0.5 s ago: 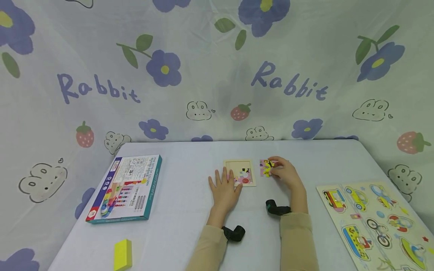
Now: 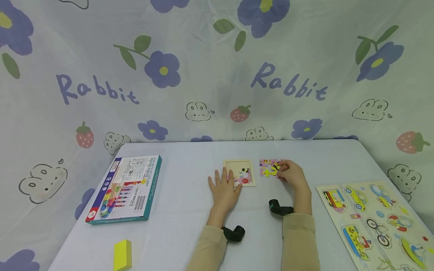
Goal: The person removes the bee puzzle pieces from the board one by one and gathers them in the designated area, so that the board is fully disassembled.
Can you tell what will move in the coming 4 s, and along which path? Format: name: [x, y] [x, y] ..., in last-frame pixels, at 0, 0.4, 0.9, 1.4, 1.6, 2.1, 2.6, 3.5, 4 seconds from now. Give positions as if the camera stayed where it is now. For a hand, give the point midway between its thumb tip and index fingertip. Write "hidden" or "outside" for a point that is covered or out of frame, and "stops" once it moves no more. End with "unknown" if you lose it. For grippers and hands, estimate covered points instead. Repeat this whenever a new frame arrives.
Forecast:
black and white patterned puzzle piece: [246, 172] [246, 172] [246, 172] [246, 172] [246, 172] [245, 171] [245, 171] [246, 167] [263, 163]
right hand: [276, 170] [276, 171] [275, 169] [256, 166] [250, 168] [242, 172] [240, 174] [246, 167] [265, 161]

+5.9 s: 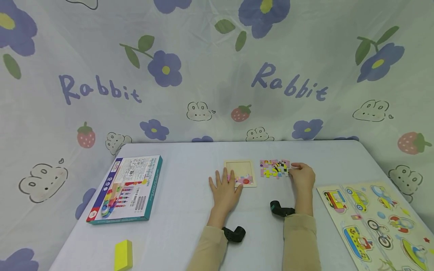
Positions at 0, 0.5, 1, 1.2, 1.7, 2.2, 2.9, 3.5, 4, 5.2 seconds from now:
pink flower corner puzzle piece: [229, 178] [229, 178] [229, 178] [229, 178] [232, 179] [232, 178] [244, 173] [266, 180] [266, 181] hidden
right hand: [289, 168] [261, 162] [237, 168] [234, 171] [229, 176] [227, 180] [240, 170] [265, 180] [267, 182] [239, 182]

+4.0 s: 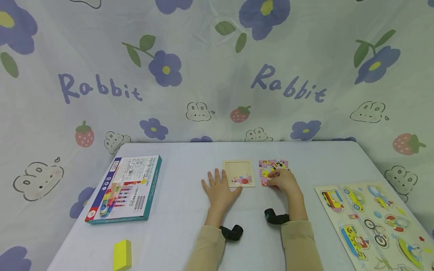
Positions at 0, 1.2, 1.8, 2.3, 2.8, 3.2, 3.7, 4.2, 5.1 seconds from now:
pale pink edge puzzle piece: [238, 181] [238, 181] [240, 180] [243, 179] [274, 178] [279, 181] stops
right hand: [265, 182] [238, 182] [238, 182] [245, 179] [274, 177] [281, 179] [281, 181] [277, 175] [246, 179]

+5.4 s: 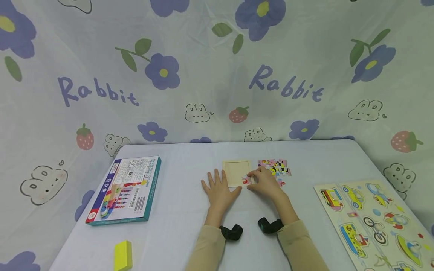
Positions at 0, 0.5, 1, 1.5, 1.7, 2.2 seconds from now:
corner puzzle piece with red flower: [246, 181] [246, 180] [247, 176] [277, 172] [286, 179] hidden
right hand: [245, 183] [244, 181] [246, 176] [276, 171] [286, 176] unknown

